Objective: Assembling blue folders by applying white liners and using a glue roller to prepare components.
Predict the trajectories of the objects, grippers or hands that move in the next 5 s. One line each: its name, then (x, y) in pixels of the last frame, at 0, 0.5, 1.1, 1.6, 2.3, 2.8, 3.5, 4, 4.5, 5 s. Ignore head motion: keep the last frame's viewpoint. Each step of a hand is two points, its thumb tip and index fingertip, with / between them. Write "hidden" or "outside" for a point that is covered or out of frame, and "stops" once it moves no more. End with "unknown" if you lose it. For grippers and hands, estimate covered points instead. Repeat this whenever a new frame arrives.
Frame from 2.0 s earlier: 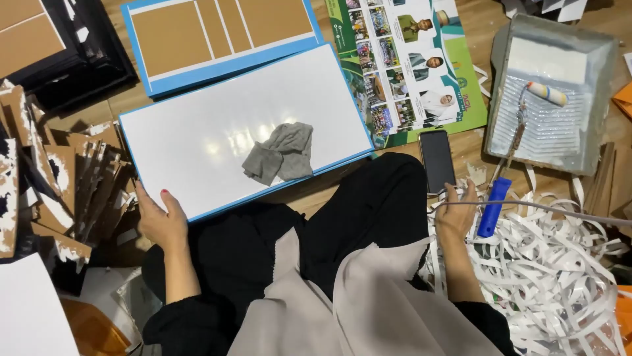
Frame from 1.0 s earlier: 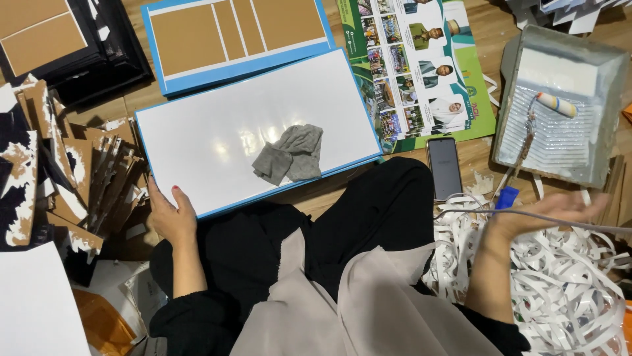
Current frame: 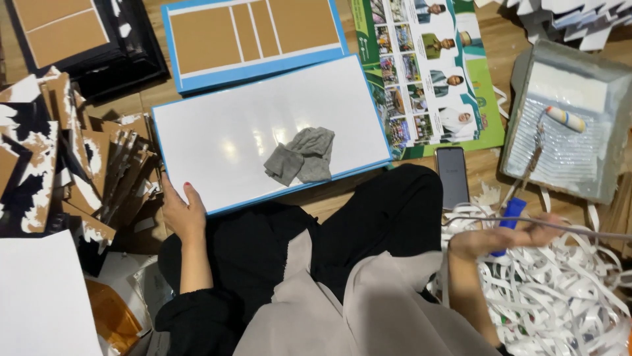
grey cloth: (301, 156) (301, 156) (301, 156) (301, 156) (301, 156) (294, 169) (317, 214) (315, 228) stops
blue folder cover with brown panels: (256, 34) (256, 34) (256, 34) (253, 25) (253, 20) (242, 100) (262, 128) (268, 136) (262, 135) (256, 133)
stack of white-lined blue folders: (272, 135) (272, 135) (283, 137) (302, 177) (302, 177) (302, 177) (302, 177) (300, 181) (299, 186) (297, 191)
left hand: (185, 187)/(160, 175) (181, 184)/(176, 184) (173, 170)/(170, 181) (191, 78)/(179, 77) (176, 55)/(172, 56) (146, 166)/(144, 157) (170, 185)/(161, 177) (179, 198)/(164, 195) (195, 202)/(151, 215) (189, 179)/(206, 194)
right hand: (509, 235)/(543, 221) (435, 163)/(465, 155) (360, 99)/(381, 92) (335, 43)/(346, 42) (347, 16)/(357, 13) (295, 160)/(300, 142) (327, 258)/(335, 259) (314, 208)/(321, 185) (335, 187)/(336, 185) (358, 134)/(341, 146)

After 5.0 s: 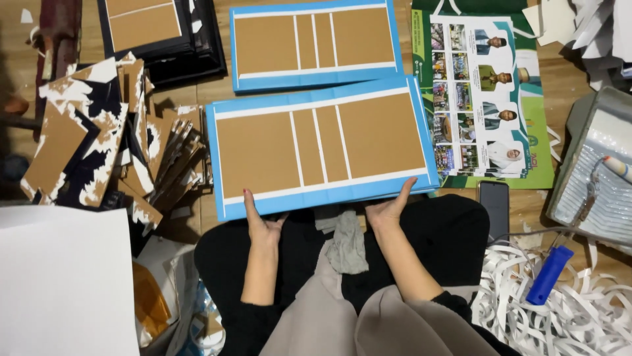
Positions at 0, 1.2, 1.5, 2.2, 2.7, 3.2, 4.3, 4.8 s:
blue folder cover with brown panels: (319, 146) (316, 114) (316, 116) (318, 124) (321, 132) stops
glue roller with blue handle: (583, 214) (583, 214) (583, 214) (583, 214) (583, 214) (584, 208) (593, 184) (602, 185)
left hand: (245, 181)/(251, 196) (242, 104)/(231, 88) (263, 68)/(255, 81) (274, 78)/(256, 93) (355, 140)/(350, 105) (371, 194)/(366, 135) (327, 84)/outside unknown
right hand: (425, 164)/(394, 170) (388, 87)/(407, 67) (351, 54)/(369, 65) (336, 68)/(367, 74) (526, 105)/(552, 104) (560, 235)/(585, 234) (590, 210)/(590, 192) (602, 215)/(614, 205)

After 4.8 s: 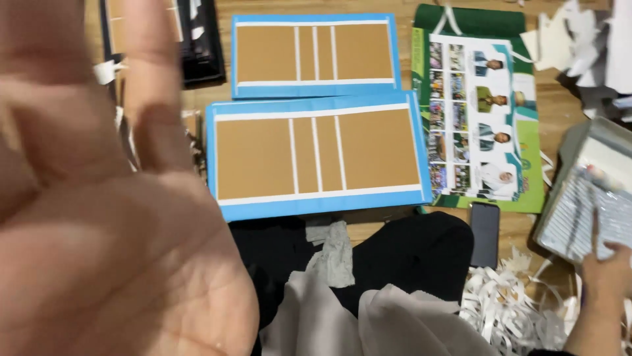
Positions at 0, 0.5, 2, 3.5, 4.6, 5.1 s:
glue roller with blue handle: (595, 225) (577, 183) (455, 85) (604, 219) (507, 117) (511, 91)
right hand: (594, 253)/(607, 244) (571, 217)/(574, 197) (455, 120)/(451, 104) (596, 254)/(600, 238) (502, 161)/(501, 145) (503, 124)/(504, 111)

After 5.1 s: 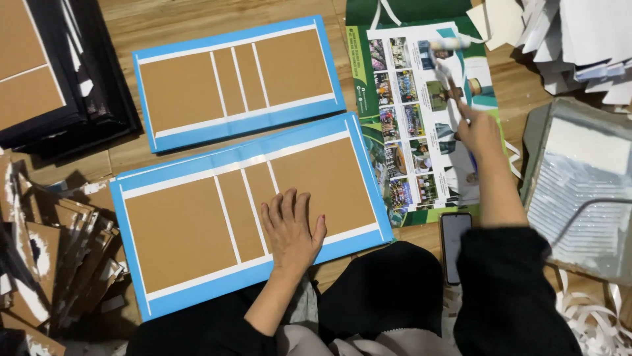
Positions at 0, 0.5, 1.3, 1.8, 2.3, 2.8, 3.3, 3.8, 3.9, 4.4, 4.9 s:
glue roller with blue handle: (457, 99) (450, 175) (429, 165) (384, 89) (432, 231) (426, 220) (388, 180) (388, 180) (388, 180) (388, 180) (407, 190)
black smartphone: (454, 247) (454, 247) (454, 247) (454, 247) (454, 247) (454, 247) (454, 247) (459, 248) (472, 251) (484, 262) (495, 272)
right hand: (459, 124)/(457, 108) (472, 206)/(465, 182) (444, 202)/(438, 179) (396, 120)/(390, 103) (466, 275)/(453, 251) (448, 253)/(437, 228) (425, 218)/(441, 205) (440, 255)/(495, 234) (451, 266)/(503, 242) (462, 245)/(478, 233) (416, 217)/(421, 215)

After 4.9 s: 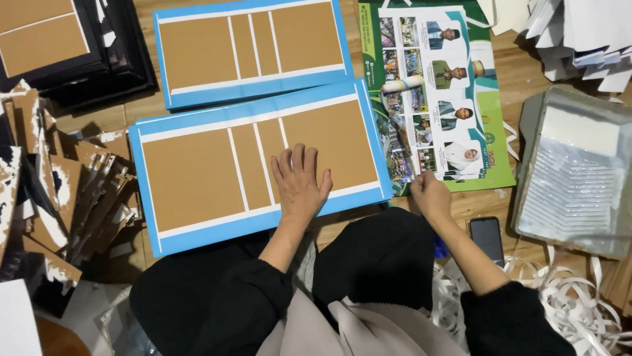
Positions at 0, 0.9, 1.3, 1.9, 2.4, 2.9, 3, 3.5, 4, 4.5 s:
glue roller with blue handle: (409, 148) (426, 219) (443, 190) (436, 125) (461, 214) (475, 217) (475, 209) (470, 125) (479, 174) (458, 47)
right hand: (415, 182)/(420, 182) (447, 267)/(444, 244) (451, 225)/(449, 206) (438, 155)/(440, 139) (472, 257)/(474, 238) (484, 269)/(482, 245) (481, 253)/(480, 230) (471, 157)/(473, 140) (488, 203)/(489, 187) (455, 64)/(459, 50)

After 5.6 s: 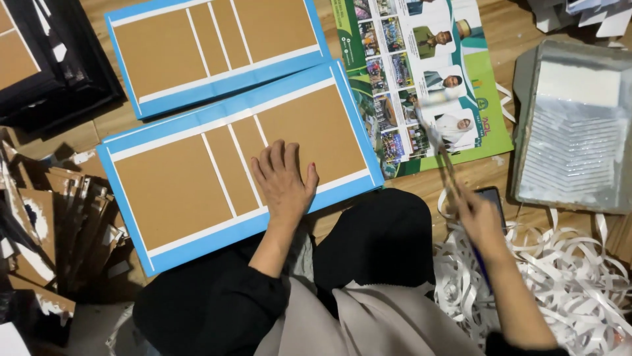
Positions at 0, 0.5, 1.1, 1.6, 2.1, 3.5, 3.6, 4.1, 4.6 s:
glue roller with blue handle: (444, 160) (518, 174) (543, 170) stops
white liner sheet with printed back: (413, 67) (413, 67) (413, 67) (415, 68) (427, 43) (286, 79) (265, 110) (255, 176) (256, 166)
left hand: (313, 166)/(296, 147) (311, 169)/(295, 155) (312, 169)/(296, 152) (309, 168)/(294, 152) (422, 116)/(407, 101) unknown
right hand: (454, 206)/(453, 185) (496, 217)/(515, 198) (494, 143)/(493, 142) (490, 129)/(494, 134) (492, 62)/(494, 66) (471, 99)/(470, 109) (457, 99)/(459, 108) (368, 120)/(375, 120) (362, 117)/(370, 119)

